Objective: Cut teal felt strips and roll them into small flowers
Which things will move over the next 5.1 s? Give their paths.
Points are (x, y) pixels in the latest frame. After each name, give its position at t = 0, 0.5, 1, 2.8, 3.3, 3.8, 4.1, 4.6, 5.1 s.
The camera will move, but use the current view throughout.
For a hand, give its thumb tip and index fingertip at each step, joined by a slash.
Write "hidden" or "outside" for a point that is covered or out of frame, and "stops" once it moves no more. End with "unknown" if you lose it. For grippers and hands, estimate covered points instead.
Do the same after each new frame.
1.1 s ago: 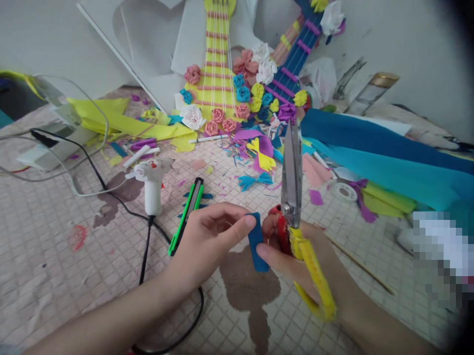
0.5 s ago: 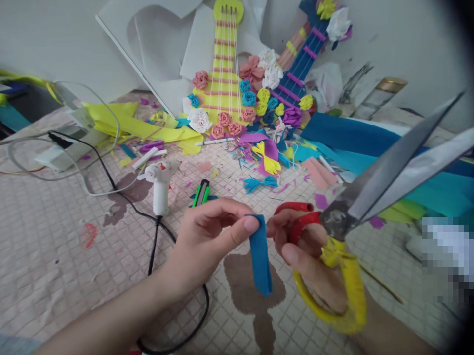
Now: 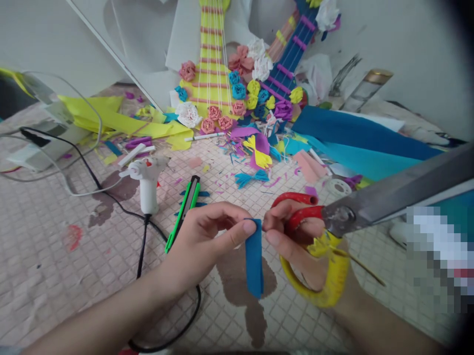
teal felt strip: (254, 258) (254, 256) (238, 226) (236, 224) (233, 224) (218, 222) (225, 221) (234, 225) (250, 225)
large scissors with red and yellow handles: (338, 219) (336, 221) (357, 160) (344, 206) stops
left hand: (257, 226)/(257, 231) (257, 224)/(255, 229) (231, 198)/(231, 203) (235, 199)/(231, 205) (225, 198)/(226, 202) (212, 192)/(211, 201) (219, 192)/(220, 198) (234, 201)/(230, 206) (241, 201)/(239, 203)
right hand: (264, 233)/(270, 229) (262, 234)/(268, 228) (319, 164)/(323, 166) unknown

